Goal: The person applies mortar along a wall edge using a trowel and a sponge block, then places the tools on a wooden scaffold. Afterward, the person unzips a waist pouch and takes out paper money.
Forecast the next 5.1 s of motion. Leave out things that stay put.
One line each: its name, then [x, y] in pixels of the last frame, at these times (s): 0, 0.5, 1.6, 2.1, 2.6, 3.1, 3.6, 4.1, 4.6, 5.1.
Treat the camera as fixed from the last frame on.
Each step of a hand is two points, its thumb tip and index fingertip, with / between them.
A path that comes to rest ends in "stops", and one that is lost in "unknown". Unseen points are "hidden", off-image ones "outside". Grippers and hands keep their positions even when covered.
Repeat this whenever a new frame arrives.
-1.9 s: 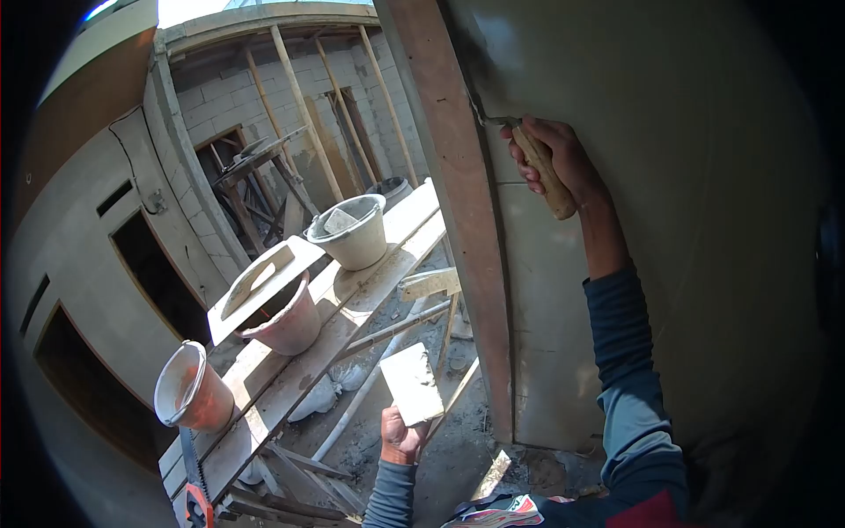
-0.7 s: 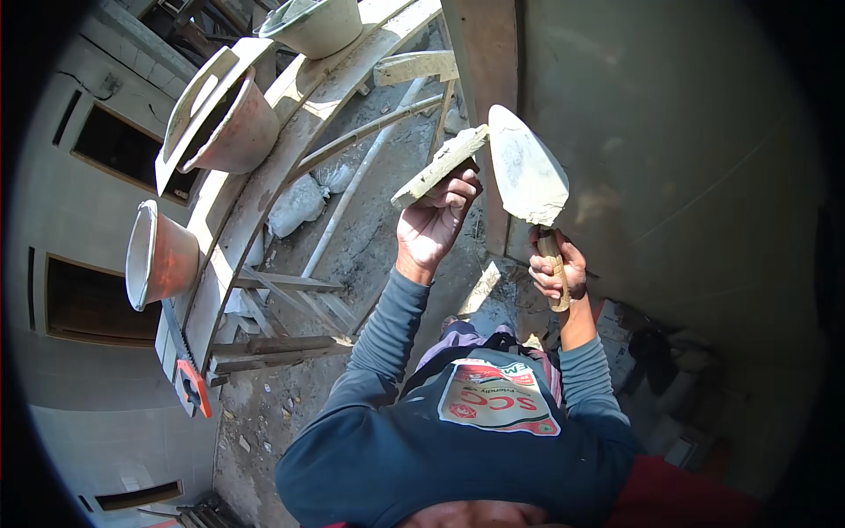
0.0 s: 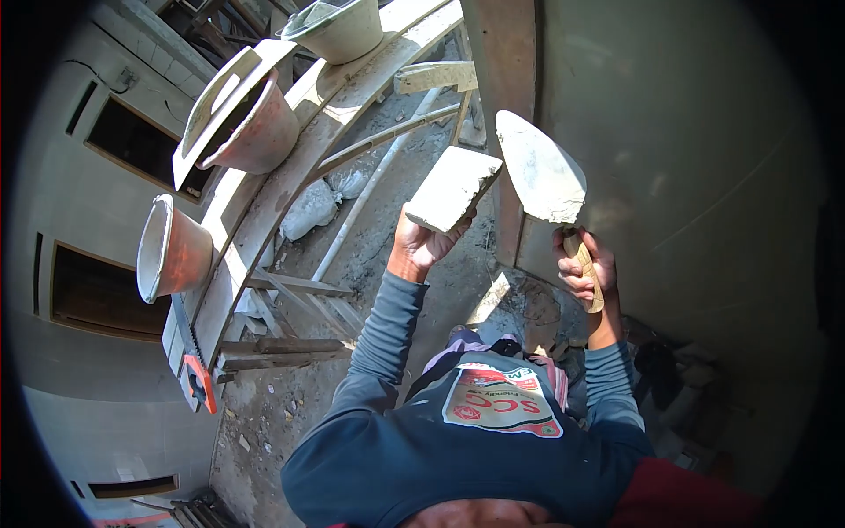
steel trowel with wooden handle: [557, 206] [540, 189] [549, 251] outside hidden hidden hidden hidden hidden hidden
white rectangular sponge block: [453, 189] [473, 204] [447, 188] [445, 182] [406, 209] [405, 210] [390, 218] [379, 224] [384, 226] [391, 224]
left hand: [427, 184]/[458, 174] [449, 198]/[479, 192] [428, 178]/[465, 178] [424, 179]/[454, 173] [386, 204]/[415, 199] [388, 205]/[414, 197] [371, 213]/[396, 202] [362, 219]/[389, 204] [369, 222]/[394, 212] [375, 221]/[399, 209]
right hand: [585, 226]/[550, 234] [574, 219]/[551, 203] [574, 263]/[553, 283] [706, 31]/[640, 12] unknown

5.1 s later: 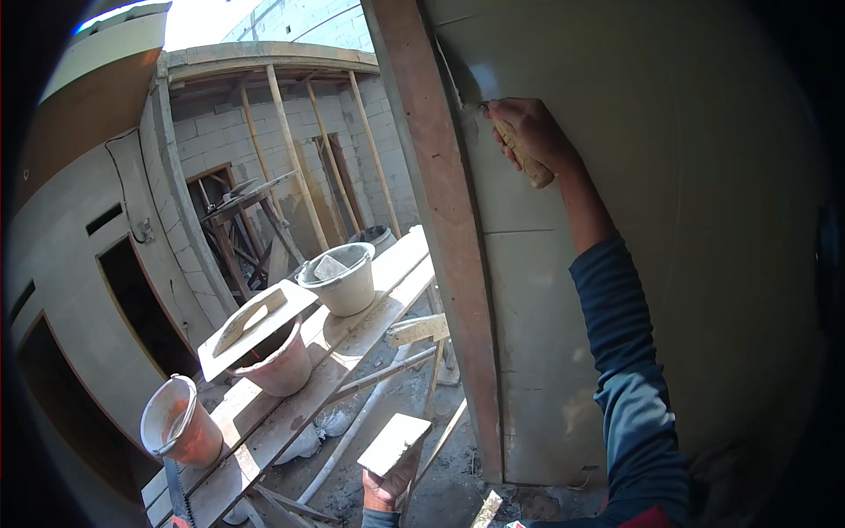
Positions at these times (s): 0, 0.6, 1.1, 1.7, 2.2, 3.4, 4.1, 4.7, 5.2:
steel trowel with wooden handle: [479, 106] [459, 39] [450, 10] [458, 19] [465, 18] [469, 31] [466, 74] [481, 100] [489, 116]
white rectangular sponge block: [395, 445] [388, 448] [387, 445] [390, 440] [387, 445] [382, 459] [390, 464] [386, 475] [388, 478]
left hand: [382, 442]/[400, 433] [373, 446]/[392, 441] [371, 445]/[391, 436] [371, 442]/[391, 432] [371, 445]/[390, 438] [366, 460]/[384, 450] [374, 466]/[393, 457] [367, 476]/[386, 465] [370, 480]/[388, 471]
right hand: [494, 102]/[488, 117] [473, 35]/[472, 53] outside/[464, 18] [477, 12]/[473, 32] [480, 9]/[475, 29] [486, 23]/[481, 44] [479, 59]/[478, 80] [499, 93]/[493, 113] [506, 108]/[499, 128]

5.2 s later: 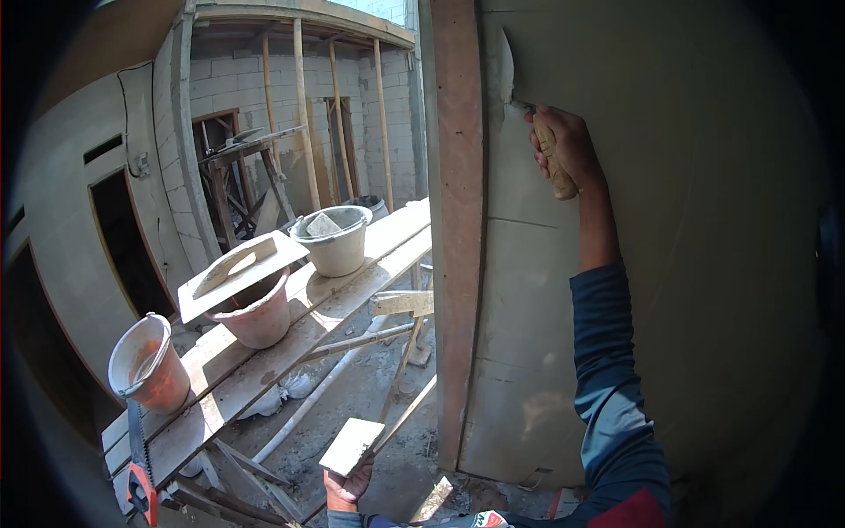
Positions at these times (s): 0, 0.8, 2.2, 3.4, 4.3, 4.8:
steel trowel with wooden handle: [522, 107] [521, 151] [496, 275] [503, 187] [502, 141] [514, 179]
white rectangular sponge block: [353, 446] [356, 442] [378, 433] [376, 437] [374, 438] [384, 429]
left hand: [335, 447]/[354, 439] [337, 442]/[358, 433] [359, 429]/[380, 423] [356, 434]/[377, 426] [352, 436]/[374, 427] [362, 429]/[385, 417]
right hand: [539, 103]/[528, 120] [537, 151]/[526, 167] [519, 276]/[504, 289] [523, 188]/[511, 201] [524, 138]/[513, 154] [527, 186]/[512, 201]

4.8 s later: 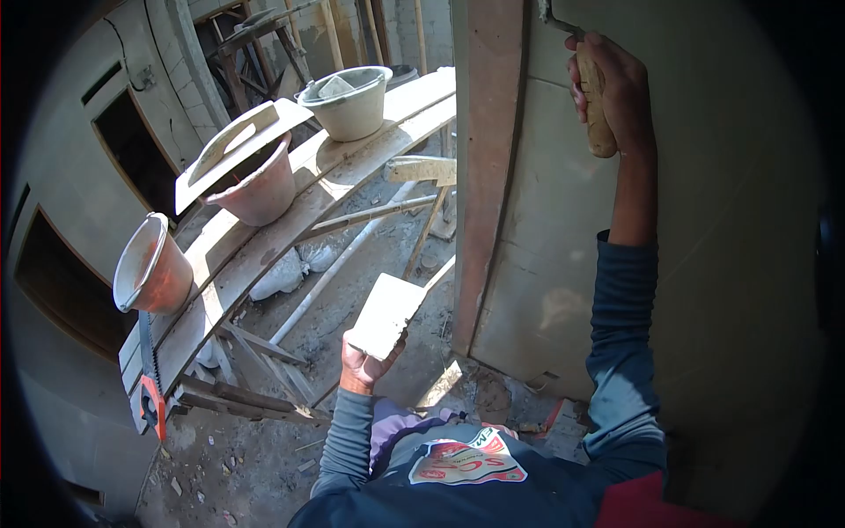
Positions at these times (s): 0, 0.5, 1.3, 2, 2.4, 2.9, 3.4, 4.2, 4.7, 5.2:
steel trowel with wooden handle: [565, 28] [508, 347] [507, 374] [540, 320] [519, 248] [508, 253] [497, 257] [499, 262] [492, 274] [483, 292]
white rectangular sponge block: [385, 315] [414, 331] [464, 315] [409, 336] [400, 340] [387, 349] [385, 350] [386, 348] [392, 351] [390, 354]
left hand: [361, 315]/[388, 302] [409, 343]/[419, 330] [455, 305]/[473, 309] [397, 331]/[409, 328] [388, 337]/[399, 334] [377, 347]/[385, 341] [372, 346]/[383, 343] [375, 346]/[387, 342] stops
right hand: [584, 38]/[561, 55] [527, 364]/[514, 364] [518, 384]/[498, 398] [551, 328]/[526, 349] [535, 263]/[519, 266] [523, 265]/[519, 255] [509, 270]/[511, 262] [516, 275]/[513, 273] [510, 287]/[508, 276] [500, 307]/[499, 298]

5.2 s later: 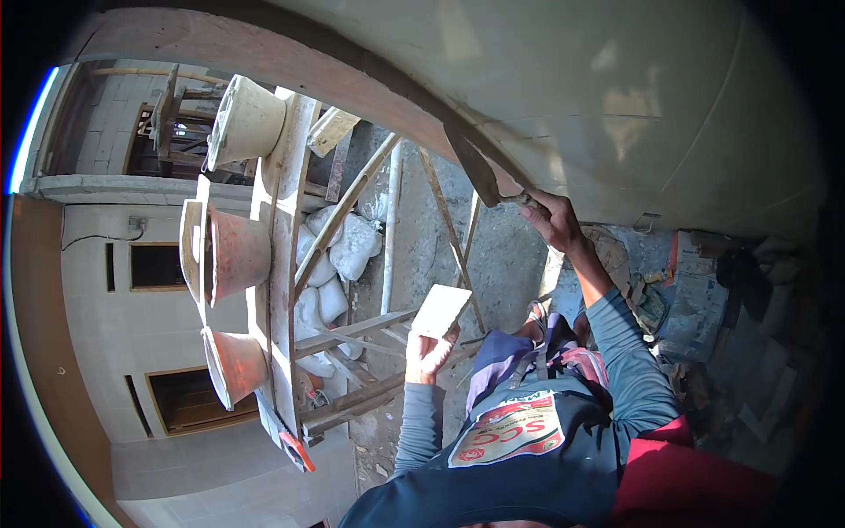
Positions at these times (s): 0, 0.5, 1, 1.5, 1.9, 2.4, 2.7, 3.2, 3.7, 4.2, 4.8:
steel trowel with wooden handle: [495, 197] [493, 210] [508, 197] [498, 195] [518, 232] [474, 197] [452, 220] [547, 246] [564, 208] [555, 203] [531, 179]
white rectangular sponge block: [441, 312] [441, 310] [436, 306] [436, 300] [431, 301] [405, 319] [393, 332] [408, 328] [428, 321] [451, 312] [451, 304]
left hand: [425, 310]/[438, 302] [426, 309]/[437, 301] [421, 304]/[435, 296] [416, 299]/[432, 292] [415, 299]/[429, 293] [390, 319]/[404, 311] [377, 334]/[390, 327] [392, 330]/[404, 322] [410, 323]/[424, 314] [433, 315]/[445, 306] [435, 310]/[445, 299]
right hand: [524, 207]/[522, 191] [521, 216]/[525, 196] [530, 208]/[532, 194] [521, 209]/[524, 200] [534, 248]/[530, 247] [465, 216]/[467, 214] [454, 238]/[452, 239] [549, 264]/[560, 261] [576, 217]/[580, 207] [567, 212]/[573, 203] [548, 196]/[556, 183]

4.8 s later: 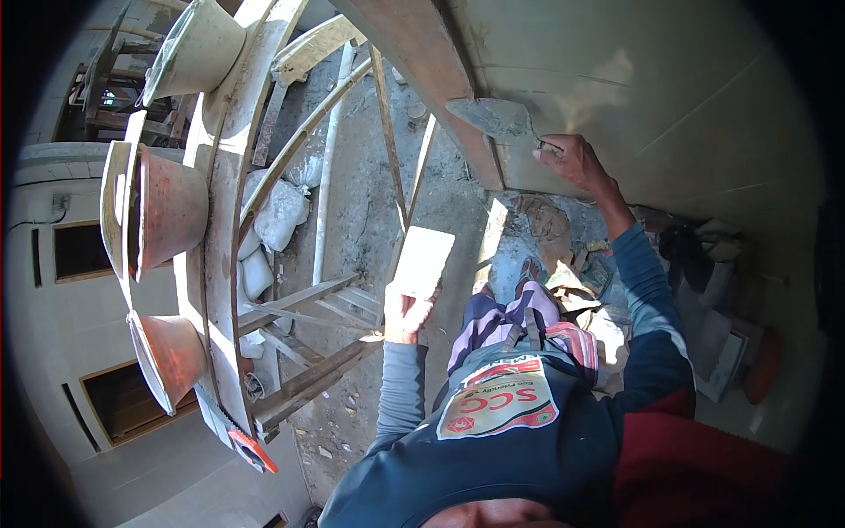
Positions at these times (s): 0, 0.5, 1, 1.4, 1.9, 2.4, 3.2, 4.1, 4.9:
steel trowel with wooden handle: [519, 132] [486, 172] [546, 180] [514, 186] [500, 173] [481, 168] [487, 186] [477, 149] [477, 154]
white rectangular sponge block: [422, 261] [439, 187] [393, 174] [397, 235] [405, 243] [414, 246] [419, 242] [421, 260] [425, 255]
left hand: [405, 269]/[415, 257] [426, 188]/[443, 169] [382, 183]/[399, 158] [390, 248]/[403, 227] [400, 251]/[409, 236] [407, 254]/[418, 239] [406, 251]/[424, 235] [414, 269]/[426, 253] [418, 264]/[429, 248]
right hand: [538, 150]/[543, 139] [505, 213]/[517, 201] [556, 226]/[558, 210] [539, 189]/[526, 194] [535, 172]/[516, 189] [505, 176]/[494, 176] [516, 192]/[503, 196] [502, 156]/[493, 151] [501, 160]/[491, 160]

